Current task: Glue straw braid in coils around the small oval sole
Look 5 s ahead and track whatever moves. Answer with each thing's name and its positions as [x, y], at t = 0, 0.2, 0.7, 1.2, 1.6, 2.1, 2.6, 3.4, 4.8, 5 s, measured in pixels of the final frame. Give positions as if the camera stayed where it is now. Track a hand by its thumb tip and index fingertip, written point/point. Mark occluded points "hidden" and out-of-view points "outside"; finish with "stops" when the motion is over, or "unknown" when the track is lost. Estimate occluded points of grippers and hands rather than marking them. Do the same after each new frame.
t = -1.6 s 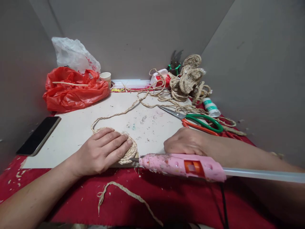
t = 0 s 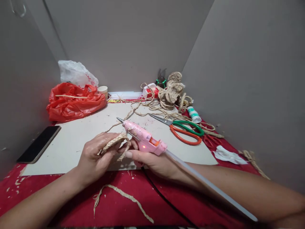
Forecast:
pink hot glue gun: [144, 138] [156, 134] [161, 129] [158, 132] [154, 134] [151, 139] [152, 137] [154, 141] [147, 134] [158, 127]
oval coiled straw sole: [113, 144] [116, 156] [114, 156] [114, 162] [114, 156] [117, 156] [123, 152] [113, 147] [121, 150] [122, 153]
long straw braid strand: [125, 150] [132, 154] [142, 146] [142, 146] [140, 153] [138, 155] [138, 142] [132, 147] [133, 137] [136, 135]
left hand: [117, 148]/[126, 141] [122, 148]/[129, 146] [121, 147]/[124, 142] [119, 149]/[125, 144] [116, 143]/[119, 137] [120, 141]/[119, 135] [122, 132]/[124, 130] [112, 129]/[117, 128] [126, 136]/[125, 133] [127, 138]/[127, 135]
right hand: [125, 152]/[125, 152] [132, 148]/[136, 151] [137, 139]/[138, 139] [135, 142]/[135, 142] [134, 144]/[131, 140] [136, 148]/[130, 141] [138, 145]/[136, 145] [136, 147]/[129, 130] [133, 142]/[131, 142] [139, 133]/[138, 136]

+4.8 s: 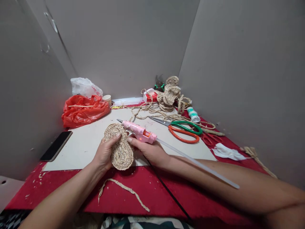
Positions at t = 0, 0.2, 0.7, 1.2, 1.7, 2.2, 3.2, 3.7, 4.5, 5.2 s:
pink hot glue gun: [140, 132] [148, 126] [143, 129] [141, 131] [139, 135] [137, 137] [147, 124] [139, 134] [129, 148] [128, 152]
oval coiled straw sole: [120, 147] [120, 149] [122, 149] [120, 148] [119, 148] [115, 145] [104, 133] [96, 127] [92, 126] [102, 131]
long straw braid strand: [130, 135] [132, 134] [130, 138] [127, 137] [126, 140] [129, 119] [126, 124] [120, 125] [116, 128] [116, 132]
left hand: [123, 135]/[123, 133] [122, 136]/[124, 134] [126, 139]/[126, 136] [123, 135]/[124, 133] [125, 137]/[123, 134] [117, 131]/[117, 128] [102, 125]/[111, 121] [96, 122]/[104, 119] [91, 120]/[97, 117] [104, 125]/[107, 122]
right hand: [127, 139]/[127, 140] [131, 131]/[132, 135] [129, 137]/[133, 141] [126, 137]/[127, 138] [124, 141]/[123, 140] [124, 144]/[121, 131] [133, 127]/[132, 129] unknown

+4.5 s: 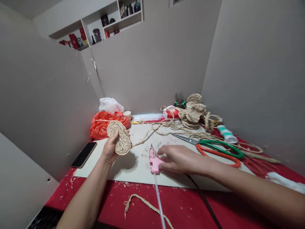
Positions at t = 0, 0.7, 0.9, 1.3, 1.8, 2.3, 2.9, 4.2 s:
oval coiled straw sole: [120, 137] [129, 142] [131, 143] [133, 144] [130, 143] [133, 144] [135, 145] [133, 143]
long straw braid strand: [141, 141] [144, 144] [145, 145] [149, 140] [146, 140] [148, 150] [149, 154] [146, 148]
left hand: [119, 132]/[124, 130] [132, 137]/[133, 135] [134, 137]/[135, 135] [136, 139]/[138, 137] [133, 137]/[137, 135] [139, 142]/[138, 136] [142, 144]/[140, 140] [141, 143]/[140, 140]
right hand: [159, 162]/[160, 159] [141, 144]/[141, 144] [145, 145]/[144, 146] [146, 151]/[144, 151] [145, 155]/[138, 148] [145, 142]/[146, 144] [145, 145]/[147, 148] [147, 146]/[139, 144]

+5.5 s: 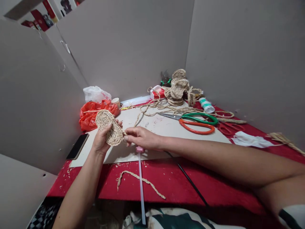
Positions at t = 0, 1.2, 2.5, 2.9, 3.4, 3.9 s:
long straw braid strand: [125, 134] [126, 141] [126, 144] [127, 141] [128, 143] [127, 139]
left hand: [113, 124]/[115, 121] [112, 124]/[112, 121] [108, 124]/[113, 116] [113, 131]/[114, 115] [111, 133]/[113, 115] [102, 136]/[109, 116]
right hand: [124, 139]/[124, 143] [125, 140]/[122, 144] [123, 138]/[123, 142] [125, 136]/[123, 139] [123, 136]/[122, 143] [117, 146]/[121, 151]

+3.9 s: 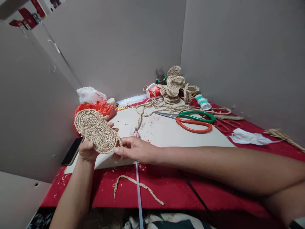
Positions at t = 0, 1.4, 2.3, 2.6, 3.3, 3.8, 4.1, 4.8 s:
oval coiled straw sole: [97, 131] [120, 128] [121, 134] [121, 133] [121, 129] [123, 126] [125, 127] [131, 129]
long straw braid strand: [121, 144] [113, 154] [101, 151] [102, 147] [105, 147] [110, 141] [111, 139] [143, 111]
left hand: [93, 143]/[102, 119] [116, 134]/[111, 119] [110, 134]/[111, 129] [108, 132]/[111, 128] [111, 132]/[110, 127] [119, 135]/[115, 123] [122, 136]/[116, 123] [134, 144]/[121, 123]
right hand: [109, 153]/[115, 156] [119, 135]/[121, 139] [121, 136]/[121, 138] [121, 132]/[122, 135] [121, 130]/[123, 133] [120, 129]/[122, 129] [120, 127]/[122, 125] [125, 121]/[126, 119]

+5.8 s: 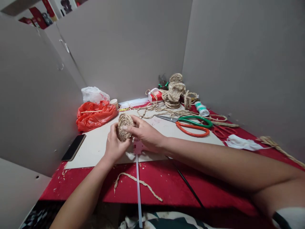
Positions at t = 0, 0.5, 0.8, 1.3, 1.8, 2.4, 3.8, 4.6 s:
pink hot glue gun: [138, 148] [138, 148] [138, 148] [138, 148] [138, 148] [139, 145] [135, 135] [137, 135]
oval coiled straw sole: [125, 127] [111, 129] [115, 130] [110, 136] [108, 134] [104, 134] [112, 146] [112, 145]
long straw braid strand: [141, 113] [119, 149] [120, 149] [124, 139] [125, 139] [120, 142] [129, 151] [131, 149]
left hand: [129, 137]/[121, 124] [109, 129]/[117, 126] [114, 130]/[115, 126] [112, 128]/[113, 126] [108, 127]/[109, 123] [107, 128]/[106, 126] [118, 138]/[119, 136] [118, 138]/[118, 136]
right hand: [123, 128]/[122, 120] [119, 137]/[117, 128] [120, 139]/[119, 134] [119, 143]/[121, 143] [120, 137]/[123, 138] [150, 152]/[150, 148] [129, 143]/[130, 148] [131, 142]/[128, 138]

